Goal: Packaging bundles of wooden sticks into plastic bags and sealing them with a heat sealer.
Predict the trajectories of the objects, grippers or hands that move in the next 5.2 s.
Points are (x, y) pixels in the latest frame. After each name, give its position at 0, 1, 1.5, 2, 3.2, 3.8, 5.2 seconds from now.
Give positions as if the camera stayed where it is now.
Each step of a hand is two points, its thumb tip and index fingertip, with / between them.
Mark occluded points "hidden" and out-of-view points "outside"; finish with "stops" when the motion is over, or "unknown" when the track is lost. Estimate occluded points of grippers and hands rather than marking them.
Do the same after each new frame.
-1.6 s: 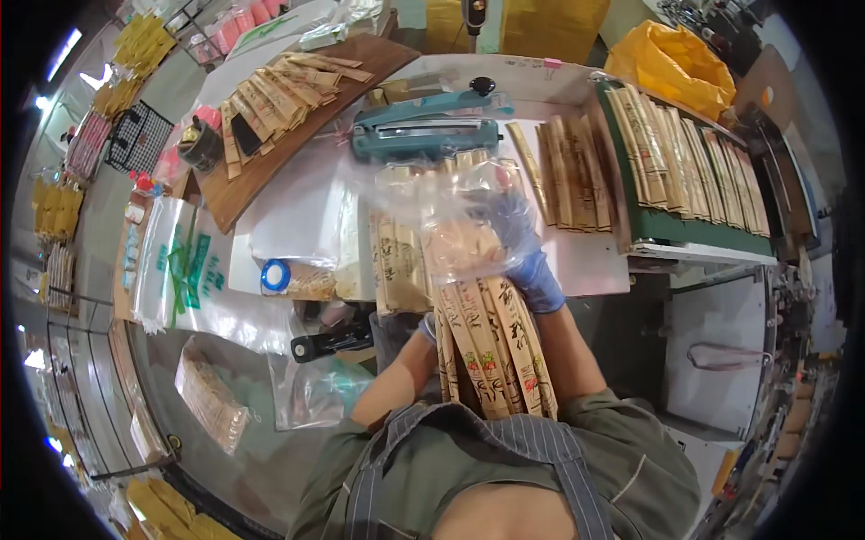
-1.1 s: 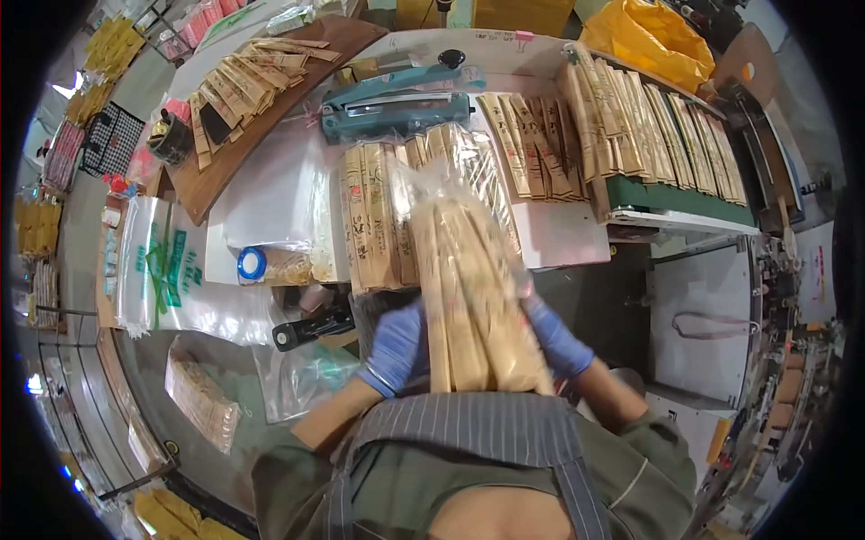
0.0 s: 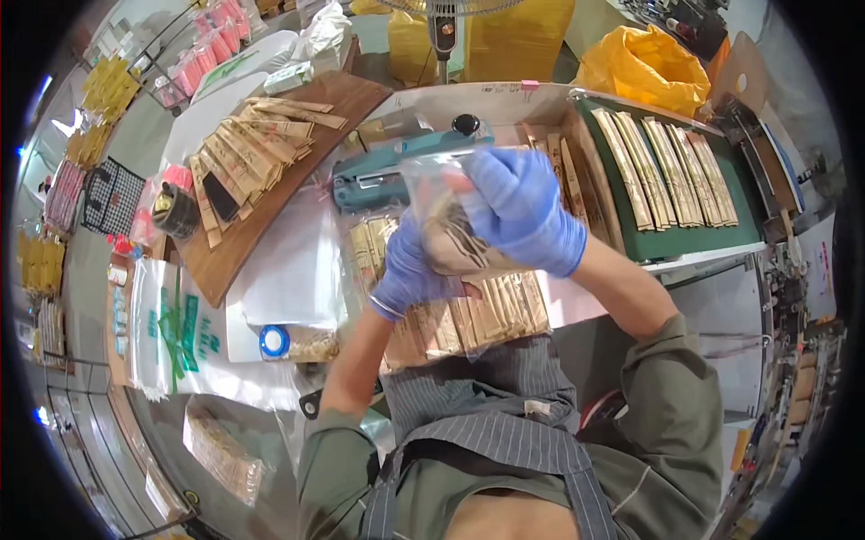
bundle of paper-wrapped sticks: (462, 236) (480, 239) (433, 252) (428, 272) (428, 272) (428, 272) (419, 337)
small clear plastic bag: (453, 216) (479, 233) (429, 248) (426, 267) (426, 267) (426, 267) (413, 326)
bagged pack of wrapped sticks: (497, 300) (497, 300) (497, 300) (497, 300) (497, 300) (497, 300) (419, 367)
large clear bag with green print: (300, 435) (300, 435) (300, 435) (329, 444) (319, 463) (353, 436) (340, 437)
teal heat sealer: (399, 171) (368, 159) (406, 170) stops
left hand: (467, 268)/(427, 184) (444, 190)/(449, 192) (386, 266)/(366, 256) (317, 441)/(311, 449) (336, 447)/(323, 432) (298, 446)/(283, 418) (317, 441)/(283, 408)
right hand: (465, 187)/(467, 171) (400, 75)/(395, 72) (497, 137)/(490, 131) (553, 132)/(551, 116) (376, 399)/(363, 388) (413, 365)/(411, 352) (460, 313)/(454, 311)

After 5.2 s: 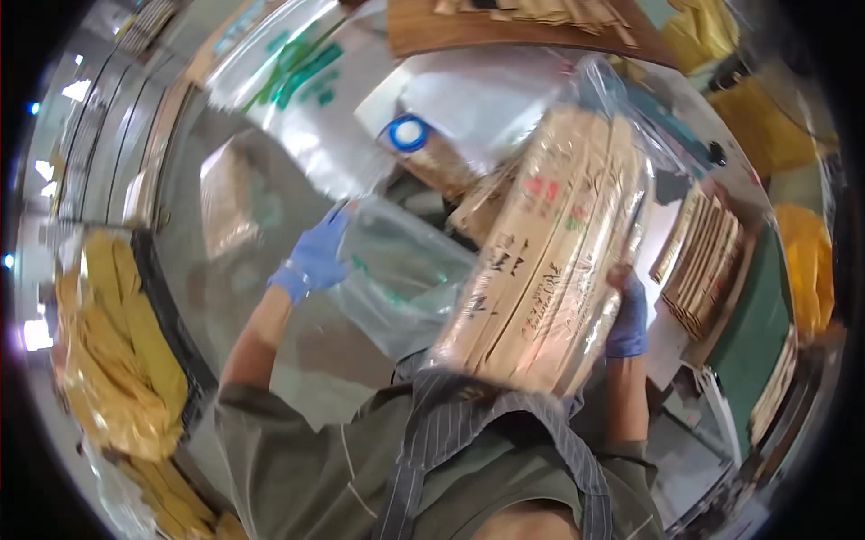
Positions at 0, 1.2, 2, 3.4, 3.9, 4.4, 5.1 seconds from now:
bundle of paper-wrapped sticks: (547, 250) (318, 179) hidden hidden hidden hidden hidden
small clear plastic bag: (551, 236) (315, 173) hidden hidden hidden hidden hidden
bagged pack of wrapped sticks: (608, 277) (345, 173) hidden hidden hidden hidden hidden
large clear bag with green print: (399, 277) (334, 235) (335, 220) stops
bundle of paper-wrapped sticks: (700, 263) (700, 263) (705, 242) (663, 239) (656, 236) (570, 305) (550, 301)
small clear plastic bag: hidden hidden hidden hidden hidden (474, 99) (536, 166)
left hand: (349, 261)/(345, 205) (340, 313)/(352, 300) (507, 296)/(506, 284) (654, 250)/(658, 204) (640, 245)/(647, 214) (463, 123)/(463, 116) (494, 187)/(498, 174)
right hand: (609, 263)/(599, 257) (346, 223)/(346, 207) (629, 204)/(638, 204) (674, 247)/(671, 219) (652, 260)/(699, 201) (601, 228)/(584, 225) (576, 218)/(565, 222)

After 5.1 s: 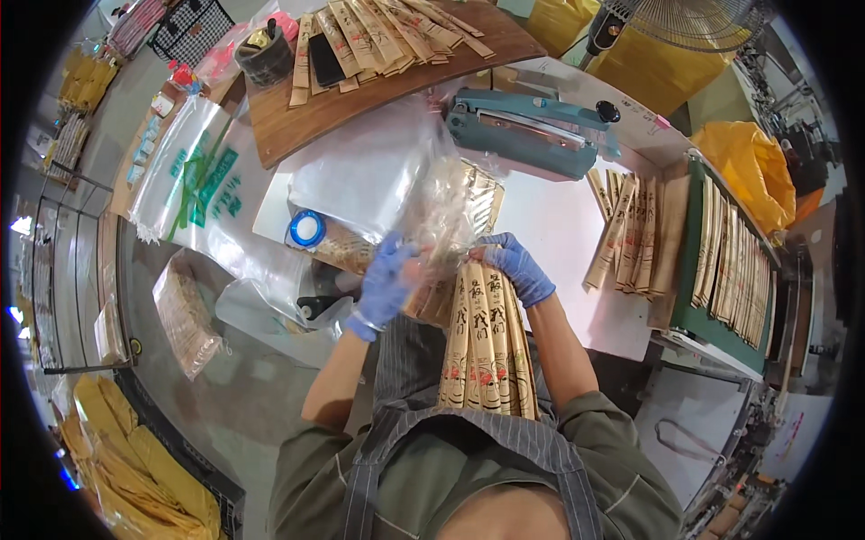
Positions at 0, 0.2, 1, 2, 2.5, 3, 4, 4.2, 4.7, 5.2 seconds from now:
bagged pack of wrapped sticks: (453, 229) (453, 229) (453, 229) (453, 229) (453, 229) (481, 272) (260, 299) (225, 296) (307, 352) (336, 360)
large clear bag with green print: (277, 321) (277, 321) (277, 321) (277, 321) (277, 321) (277, 321) (274, 347) (294, 349) (283, 394) (290, 391)
teal heat sealer: (524, 132) (524, 132) (524, 132) (524, 132) (500, 122) (516, 131) stops
bundle of paper-wrapped sticks: (487, 337) (506, 346) (560, 344) (581, 270) (496, 203) (500, 222) (200, 290) (149, 354) (264, 369) (309, 365)
small clear plastic bag: (435, 216) (428, 221) (540, 269) (576, 263) (489, 203) (506, 204) (215, 215) (180, 276) (275, 334) (323, 352)
left hand: (401, 250)/(402, 237) (400, 251)/(405, 219) (513, 316)/(538, 288) (586, 237)/(575, 208) (490, 182)/(471, 169) (481, 175)/(478, 144) (244, 265)/(241, 261) (247, 313)/(245, 302) (262, 362)/(242, 328) (268, 382)/(248, 350)
right hand: (487, 253)/(479, 259) (516, 256)/(503, 264) (587, 345)/(584, 323) (621, 115)/(627, 115) (589, 124)/(587, 121) (551, 213)/(556, 199) (273, 300)/(286, 214) (235, 322)/(228, 264) (326, 356)/(306, 322) (343, 371)/(342, 340)

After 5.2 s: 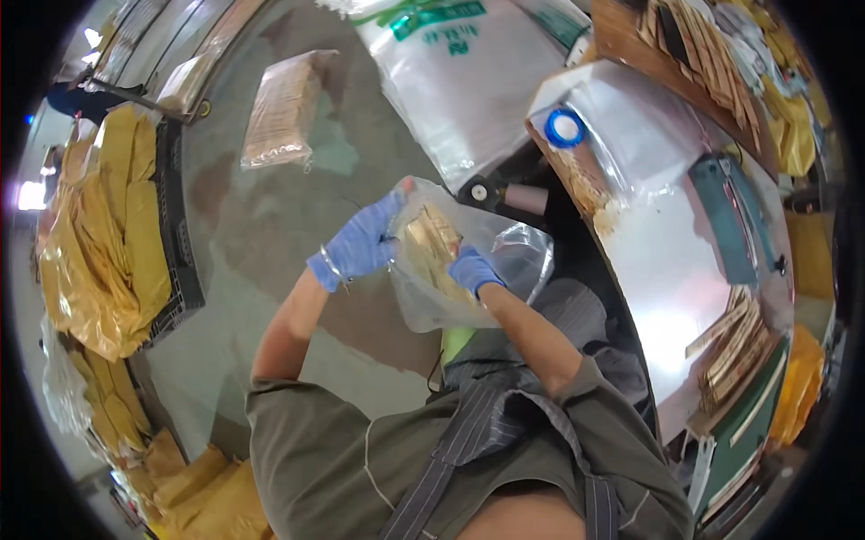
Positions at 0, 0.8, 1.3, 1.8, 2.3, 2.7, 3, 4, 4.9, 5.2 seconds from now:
large clear bag with green print: (466, 263) (603, 267) stops
bundle of paper-wrapped sticks: (730, 348) (740, 336) (712, 322) (752, 320) (681, 362) (633, 361) (622, 353) (620, 351) stops
left hand: (391, 230)/(404, 179) (508, 235)/(523, 191) (740, 313)/(730, 294) (731, 354)/(763, 296) (716, 339)/(711, 332) (633, 146)/(632, 140) (643, 179)/(634, 173) (624, 137)/(620, 127) (627, 210)/(627, 202) (636, 167)/(632, 159)
right hand: (445, 271)/(462, 242) (724, 294)/(742, 297) (742, 322)/(739, 333) (732, 357)/(760, 332) (748, 341)/(748, 288) (689, 319)/(680, 305) (674, 305)/(667, 294) (671, 289)/(658, 282) (669, 293)/(661, 284) (665, 283)/(654, 277)

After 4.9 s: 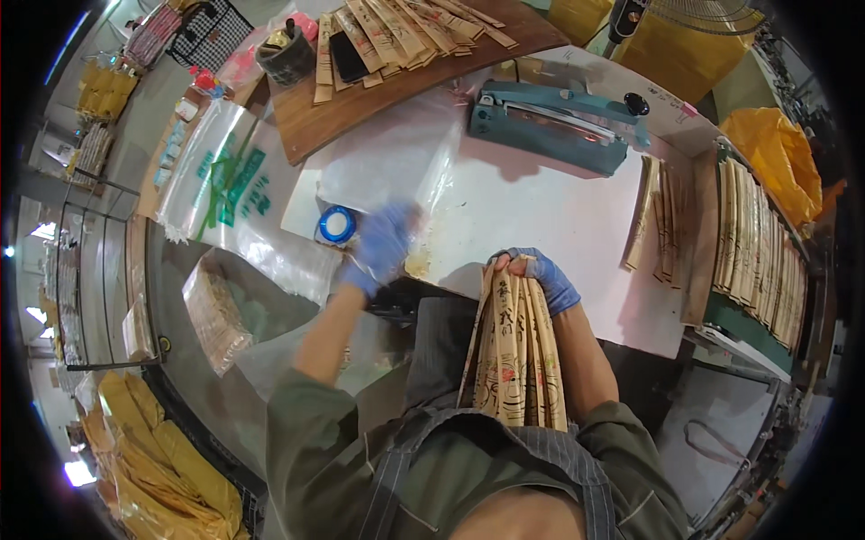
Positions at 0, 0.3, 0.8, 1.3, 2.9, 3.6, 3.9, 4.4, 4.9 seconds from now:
teal heat sealer: (551, 126) (551, 126) (551, 126) (551, 126) (551, 126) (551, 126) (546, 115) (533, 122) (552, 123)
bundle of paper-wrapped sticks: (514, 344) (509, 347) (511, 352) (511, 352) (626, 229) (604, 243) (549, 210) (518, 216) (514, 228)
small clear plastic bag: (399, 175) (394, 170) (408, 186) (433, 210) (634, 214) (608, 226) (553, 197) (521, 206) (517, 219)
left hand: (426, 238)/(425, 230) (417, 191)/(409, 188) (412, 230)/(412, 243) (398, 244)/(406, 243) (601, 153)/(610, 139) (609, 206)/(604, 192) (544, 157)/(545, 157) (472, 279)/(462, 253) (338, 222)/(298, 253)
right hand: (520, 267)/(505, 268) (507, 264)/(494, 267) (498, 261)/(489, 269) (499, 261)/(491, 268) (676, 234)/(678, 233) (632, 96)/(634, 99) (621, 87)/(619, 85) (622, 120)/(618, 118) (544, 230)/(569, 201)

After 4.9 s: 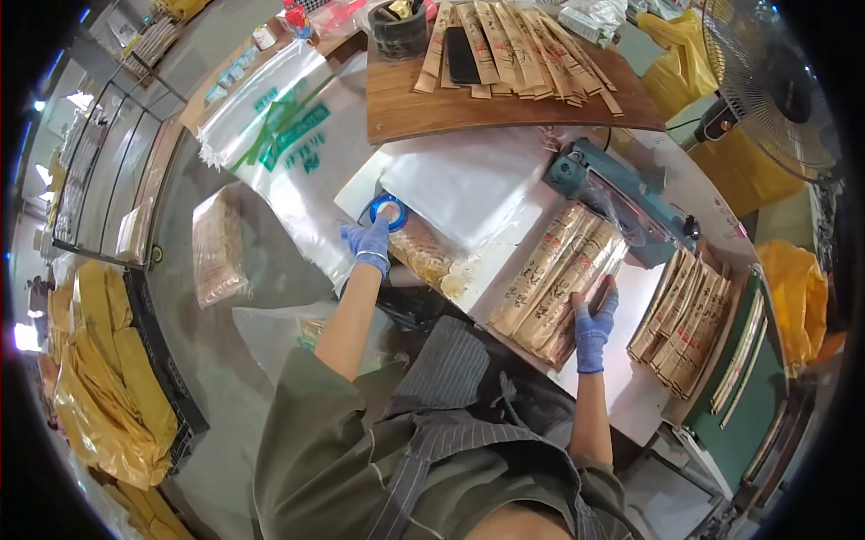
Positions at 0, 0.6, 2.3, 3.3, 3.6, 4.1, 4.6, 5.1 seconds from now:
bundle of paper-wrapped sticks: (683, 321) (683, 321) (674, 328) (512, 384) (548, 394) (679, 349) (656, 340) (579, 275)
small clear plastic bag: hidden hidden hidden (534, 232) (591, 351) (716, 379) (698, 333) (601, 264)
left hand: (394, 211)/(341, 223) (531, 244)/(526, 241) (682, 387)/(728, 266) (497, 314)/(525, 295) (536, 418)/(568, 421) (713, 301)/(737, 298) (667, 364)/(689, 320) (609, 227)/(608, 233)
right hand: (583, 295)/(615, 277) (542, 266)/(554, 256) (683, 389)/(752, 331) (538, 311)/(528, 299) (558, 407)/(565, 386) (724, 432)/(731, 432) (732, 322)/(732, 326) (699, 204)/(696, 204)

